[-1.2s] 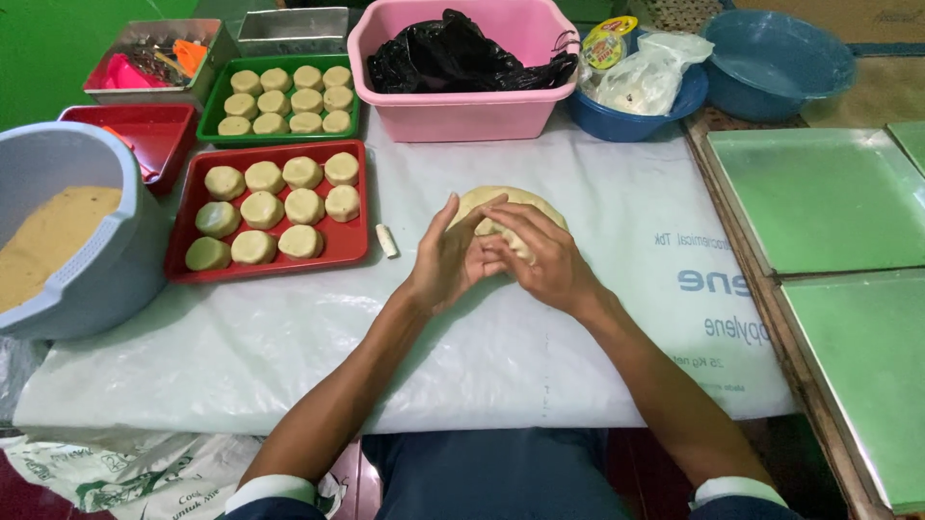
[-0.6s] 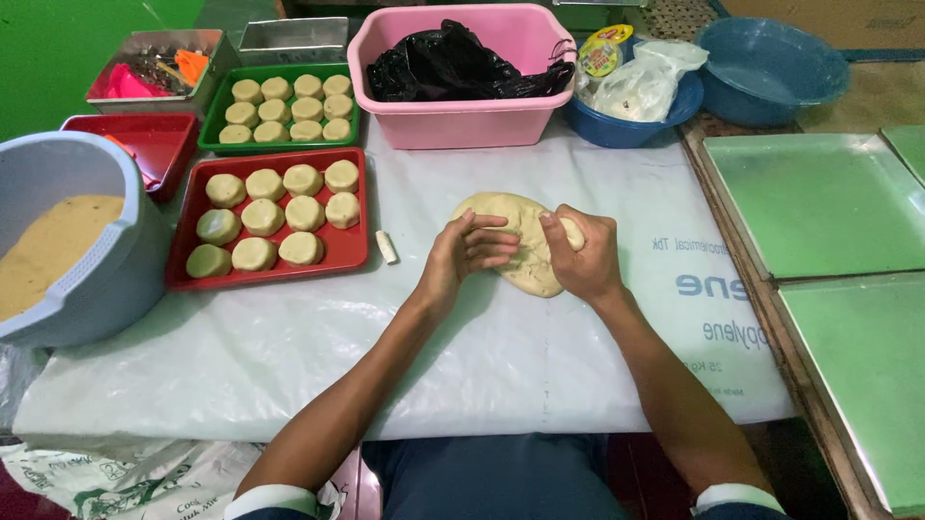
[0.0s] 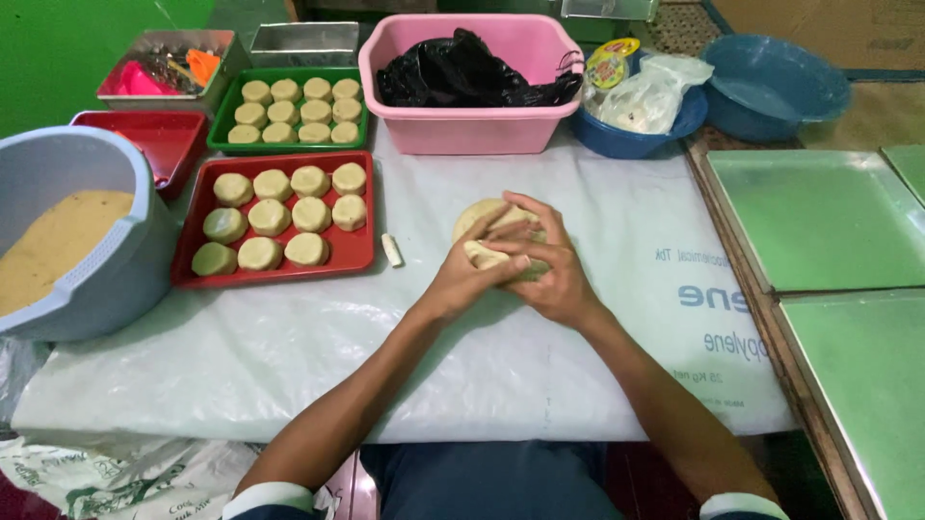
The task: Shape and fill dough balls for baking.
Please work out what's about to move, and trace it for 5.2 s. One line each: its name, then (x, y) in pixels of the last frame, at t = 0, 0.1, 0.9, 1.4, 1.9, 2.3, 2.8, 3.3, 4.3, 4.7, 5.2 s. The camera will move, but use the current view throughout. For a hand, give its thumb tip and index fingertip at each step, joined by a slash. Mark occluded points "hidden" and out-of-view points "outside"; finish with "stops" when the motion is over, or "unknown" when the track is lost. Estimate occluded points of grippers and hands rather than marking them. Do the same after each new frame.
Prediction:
small dough ball: (493, 256) (491, 248) (493, 266) (535, 248) (563, 254) (509, 242) (477, 235) (490, 254) (507, 269) (516, 277) (531, 290)
left hand: (523, 258)/(512, 202) (526, 250)/(529, 223) (500, 224)/(501, 263) (456, 204)/(510, 216) (478, 215)/(518, 220) (495, 226)/(501, 209) (510, 233)/(506, 205) (478, 202)/(513, 237) (415, 216)/(434, 149) (489, 309)/(495, 192) (538, 341)/(512, 214)
right hand: (486, 276)/(487, 243) (488, 269)/(504, 213) (520, 241)/(520, 216) (519, 244)/(503, 213) (527, 234)/(545, 266) (511, 261)/(494, 225) (482, 280)/(503, 194) (479, 276)/(480, 229) (472, 261)/(482, 197) (538, 215)/(501, 162) (578, 213)/(536, 148)

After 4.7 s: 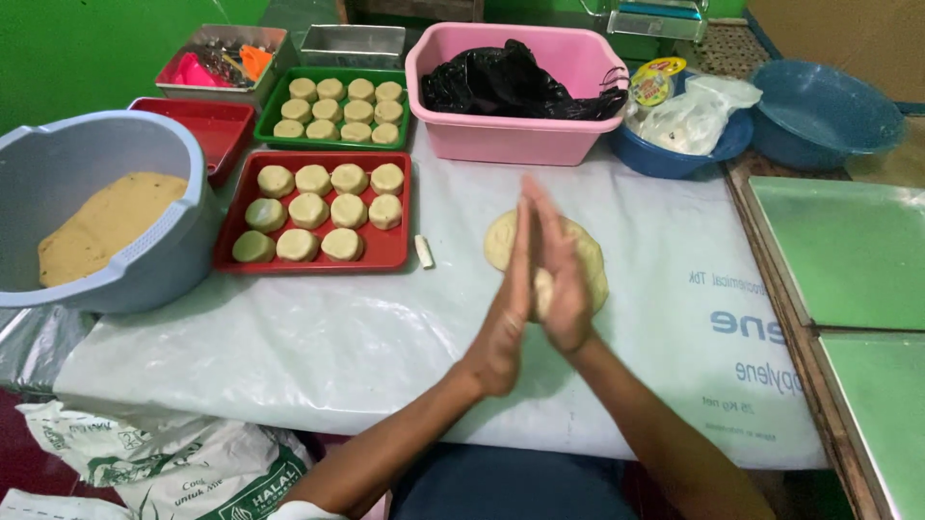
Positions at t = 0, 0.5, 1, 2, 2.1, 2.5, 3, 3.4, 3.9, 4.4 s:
small dough ball: (542, 293) (557, 307) (550, 306) (530, 293) (533, 298) (539, 288) (534, 298) stops
left hand: (517, 324)/(526, 208) (564, 358)/(542, 231) (571, 314)/(534, 233) (533, 280)/(509, 244) (539, 290)/(509, 236) (556, 311)/(510, 231) (541, 289)/(505, 235) (551, 312)/(508, 236) (536, 292)/(504, 237) (533, 283)/(505, 232)
right hand: (568, 234)/(532, 179) (609, 235)/(568, 167) (613, 259)/(565, 180) (502, 305)/(510, 269) (502, 322)/(503, 262) (501, 305)/(512, 261) (498, 310)/(511, 274) (494, 300)/(512, 276) (501, 305)/(510, 275) (496, 317)/(504, 270)

